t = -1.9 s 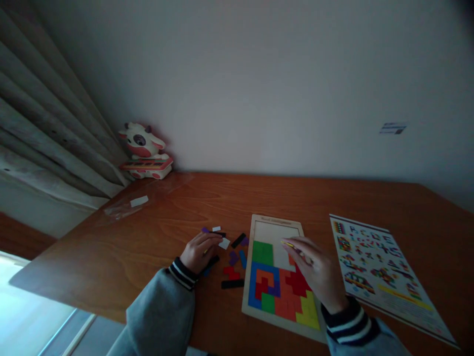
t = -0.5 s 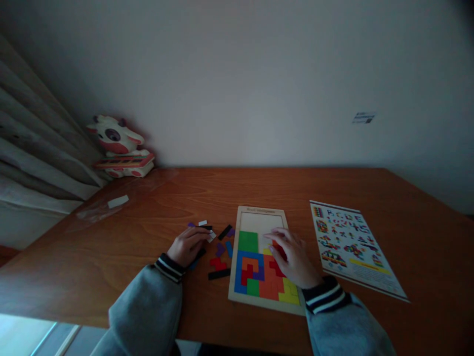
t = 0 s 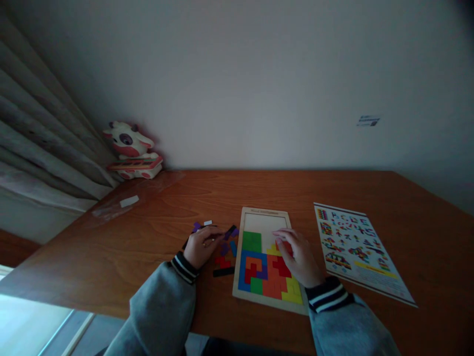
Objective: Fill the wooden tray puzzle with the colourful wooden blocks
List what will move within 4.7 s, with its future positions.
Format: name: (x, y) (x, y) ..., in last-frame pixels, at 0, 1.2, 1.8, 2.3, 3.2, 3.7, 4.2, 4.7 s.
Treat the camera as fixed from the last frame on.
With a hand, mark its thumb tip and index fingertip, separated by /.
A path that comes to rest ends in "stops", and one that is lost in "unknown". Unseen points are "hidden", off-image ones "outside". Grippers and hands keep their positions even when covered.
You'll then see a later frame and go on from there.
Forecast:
yellow L-shaped block: hidden (189, 254) (191, 242) (253, 242) (266, 243) (268, 246) stops
purple block: hidden (257, 224) (258, 221) (265, 216) (267, 214) (267, 214) (260, 224) (255, 232)
left hand: (222, 237)/(224, 233) (183, 260)/(193, 247) (182, 249)/(192, 240) (250, 244)/(257, 239) (269, 256)/(269, 249) (269, 257)/(270, 251) (258, 238)/(257, 221) (255, 239)/(255, 227)
right hand: (279, 240)/(273, 236) (261, 225)/(260, 223) (263, 223)/(262, 221) (269, 217)/(268, 215) (271, 215)/(269, 215) (271, 216)/(269, 215) (264, 223)/(263, 221) (261, 230)/(260, 229)

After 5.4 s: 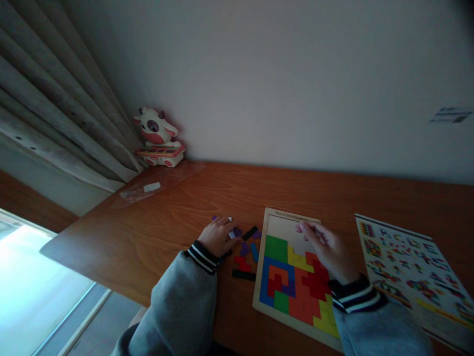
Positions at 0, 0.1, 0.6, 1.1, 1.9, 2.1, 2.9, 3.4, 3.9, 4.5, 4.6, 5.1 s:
purple block: (236, 231) (236, 232) (243, 249) (245, 245) (237, 233) (237, 233) (239, 233) (273, 242) (284, 237) (308, 228) (308, 229) (321, 230)
left hand: (241, 239)/(239, 227) (242, 239)/(240, 227) (245, 253)/(252, 248) (246, 252)/(253, 244) (240, 234)/(243, 230) (241, 235)/(243, 232) (244, 233)/(249, 230) (273, 242)/(274, 241) (275, 248)/(272, 237) (270, 247)/(271, 244) (271, 251)/(274, 247) (250, 250)/(252, 248)
right hand: (302, 227)/(297, 229) (303, 227)/(298, 229) (302, 227)/(298, 229) (302, 228)/(296, 228) (302, 227)/(297, 229) (302, 227)/(297, 230) (301, 228)/(295, 229) (279, 247)/(277, 242) (289, 239)/(284, 234) (308, 229)/(305, 226) (309, 230)/(305, 227) (319, 233)/(316, 230)

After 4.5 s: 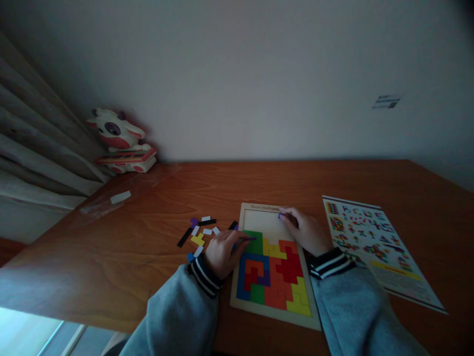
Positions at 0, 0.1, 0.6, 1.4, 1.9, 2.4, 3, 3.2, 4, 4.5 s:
purple block: (282, 217) (282, 217) (294, 216) (289, 218) (288, 217) (288, 218) (286, 217) (280, 219) (288, 217) (274, 216)
red zigzag block: (222, 263) (222, 263) (222, 263) (222, 263) (227, 275) (223, 277) (208, 257) stops
black bar block: (216, 277) (216, 277) (216, 277) (216, 277) (216, 277) (216, 277) (203, 268) (201, 272) stops
black bar block: (184, 236) (184, 236) (184, 236) (184, 236) (184, 236) (187, 241) (191, 246) (189, 243) (196, 240) (196, 240)
black bar block: (233, 225) (233, 225) (233, 225) (216, 226) stops
wooden puzzle tray: (272, 259) (272, 259) (272, 259) (272, 259) (272, 259) (272, 259) (273, 266) (266, 267) (266, 268) (261, 265)
left hand: (247, 241)/(249, 238) (249, 244)/(251, 240) (228, 248)/(231, 246) (228, 246)/(234, 238) (227, 264)/(225, 261) (219, 248)/(216, 240) (206, 255)/(202, 219) (199, 246)/(198, 224) (206, 245)/(194, 228) (197, 242)/(194, 233)
right hand: (281, 217)/(280, 215) (282, 218)/(280, 216) (292, 219)/(290, 217) (289, 221)/(286, 218) (288, 222)/(286, 220) (288, 222)/(286, 220) (287, 223)/(285, 220) (281, 224)/(279, 222) (289, 221)/(289, 217) (277, 221)/(276, 215)

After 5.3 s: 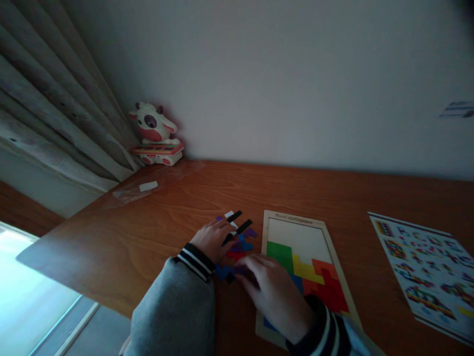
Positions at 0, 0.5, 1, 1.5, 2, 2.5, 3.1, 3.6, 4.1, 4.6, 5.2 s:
purple block: (238, 270) (233, 278) (240, 283) stops
left hand: (234, 242)/(237, 232) (220, 243)/(233, 238) (227, 249)/(235, 248) (229, 255)/(239, 254) (229, 254)/(239, 252) (229, 256)/(241, 252) (233, 258)/(240, 255) (233, 255)/(243, 254) (237, 261)/(245, 252) (230, 255)/(242, 252) (233, 256)/(241, 252)
right hand: (242, 274)/(235, 270) (237, 280)/(233, 271) (241, 266)/(236, 260) (243, 265)/(240, 261) (244, 263)/(240, 259) stops

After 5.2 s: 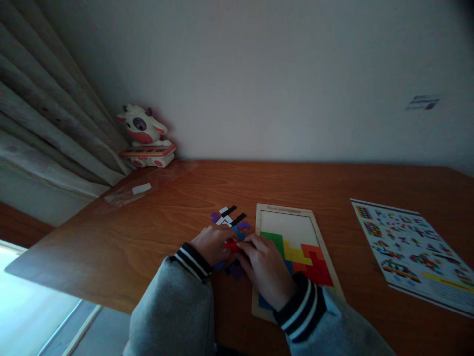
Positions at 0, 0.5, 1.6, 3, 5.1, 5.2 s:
red zigzag block: (232, 245) hidden (294, 234) (293, 243) (293, 247) (293, 247)
black bar block: (233, 265) (233, 265) (233, 265) (233, 265) (225, 275) (224, 275)
left hand: (228, 248)/(236, 245) (228, 238)/(240, 235) (295, 284)/(297, 269) (226, 231)/(226, 225) (201, 251)/(203, 247) (201, 248)/(202, 247)
right hand: (239, 251)/(236, 249) (241, 247)/(239, 249) (295, 239)/(287, 229) (295, 236)/(291, 238) (237, 274)/(227, 268) (235, 274)/(225, 271)

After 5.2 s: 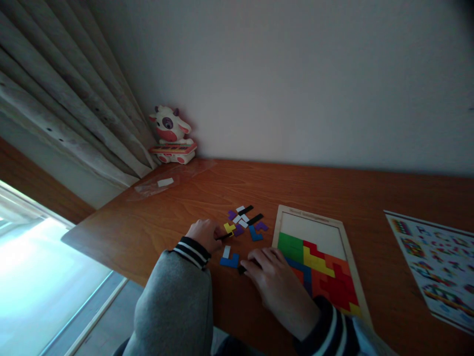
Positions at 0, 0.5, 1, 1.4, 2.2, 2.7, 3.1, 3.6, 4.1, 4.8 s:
black bar block: (243, 269) (241, 269) (241, 267) (253, 268) (279, 275) (297, 231) (289, 239) stops
black bar block: (225, 236) (230, 221) (232, 221) (245, 221) (258, 219) (262, 217) (276, 214) (282, 218) (284, 218) (277, 223)
black bar block: (255, 220) (255, 220) (255, 220) (255, 219) (257, 219) (262, 224) (274, 218) (278, 221) (282, 225) (288, 224)
left hand: (218, 241)/(219, 241) (233, 223)/(232, 222) (234, 224)/(235, 221) (250, 227)/(247, 229) (257, 228)/(256, 226) (265, 232)/(269, 226) (275, 222)/(275, 216) (280, 226)/(282, 221) (285, 227)/(285, 222) (285, 224)/(287, 222)
right hand: (250, 271)/(241, 267) (246, 269)/(239, 269) (245, 268)/(236, 267) (259, 270)/(254, 272) (287, 277)/(279, 276) (297, 231)/(295, 230) (288, 231)/(288, 237) (291, 237)/(295, 238) (294, 223)/(289, 222) (291, 232)/(291, 215)

